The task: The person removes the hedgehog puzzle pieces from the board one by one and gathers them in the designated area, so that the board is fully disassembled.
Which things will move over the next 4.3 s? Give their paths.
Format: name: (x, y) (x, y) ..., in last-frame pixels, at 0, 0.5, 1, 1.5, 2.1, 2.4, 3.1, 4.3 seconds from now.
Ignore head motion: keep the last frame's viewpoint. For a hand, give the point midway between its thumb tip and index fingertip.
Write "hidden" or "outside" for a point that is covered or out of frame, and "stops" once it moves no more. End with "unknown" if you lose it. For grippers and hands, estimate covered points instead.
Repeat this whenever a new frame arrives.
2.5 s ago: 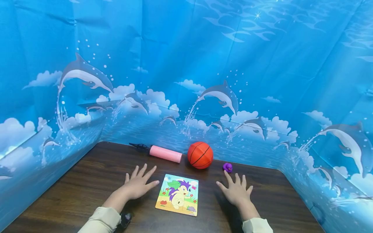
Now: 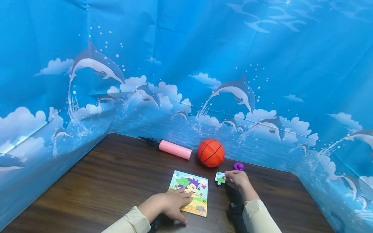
puzzle piece with green leaves and purple spikes: (191, 181) (191, 181) (191, 181) (190, 180) (191, 176) (218, 175) (241, 187) (243, 187)
right hand: (221, 175) (223, 177) (186, 183) (181, 184) (187, 172) (213, 171) (239, 182) (192, 188)

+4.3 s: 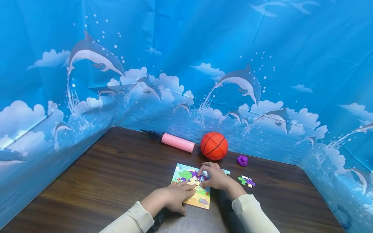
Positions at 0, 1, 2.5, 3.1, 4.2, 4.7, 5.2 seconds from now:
puzzle corner piece with pink butterfly: (203, 177) (251, 178) (264, 187) stops
puzzle piece with red flowers and purple spikes: (180, 180) (180, 180) (180, 180) (180, 181) (224, 188) stops
right hand: (195, 182) (250, 173) (185, 176) (175, 182) (223, 185) (222, 179) (185, 186)

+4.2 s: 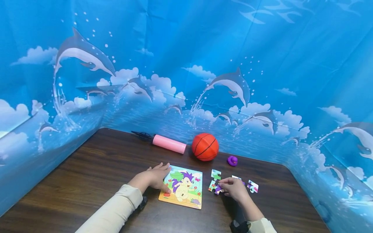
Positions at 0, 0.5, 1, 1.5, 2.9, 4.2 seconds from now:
puzzle center piece with cream hedgehog body: (184, 186) (184, 186) (184, 186) (183, 186) (227, 191) (231, 193)
right hand: (215, 185) (213, 179) (177, 187) (178, 185) (228, 188) (186, 190)

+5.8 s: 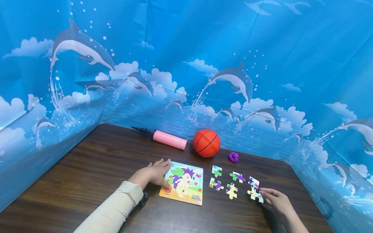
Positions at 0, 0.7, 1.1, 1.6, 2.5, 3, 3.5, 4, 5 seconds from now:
orange puzzle corner piece with red apple: (169, 190) (169, 190) (169, 190) (169, 190) (176, 186) (207, 196) (211, 199) hidden hidden
right hand: (254, 191) (249, 186) (189, 186) (168, 189) (179, 178) (208, 192) (213, 193) (183, 191) (177, 187)

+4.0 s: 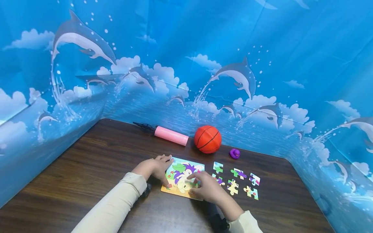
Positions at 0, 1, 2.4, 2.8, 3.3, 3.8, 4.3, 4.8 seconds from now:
yellow puzzle piece with hedgehog feet: (183, 188) (182, 187) (232, 203) hidden hidden hidden hidden hidden
right hand: (185, 187) (179, 183) (232, 194) (209, 190) (190, 191) (190, 190) (195, 182) (196, 181)

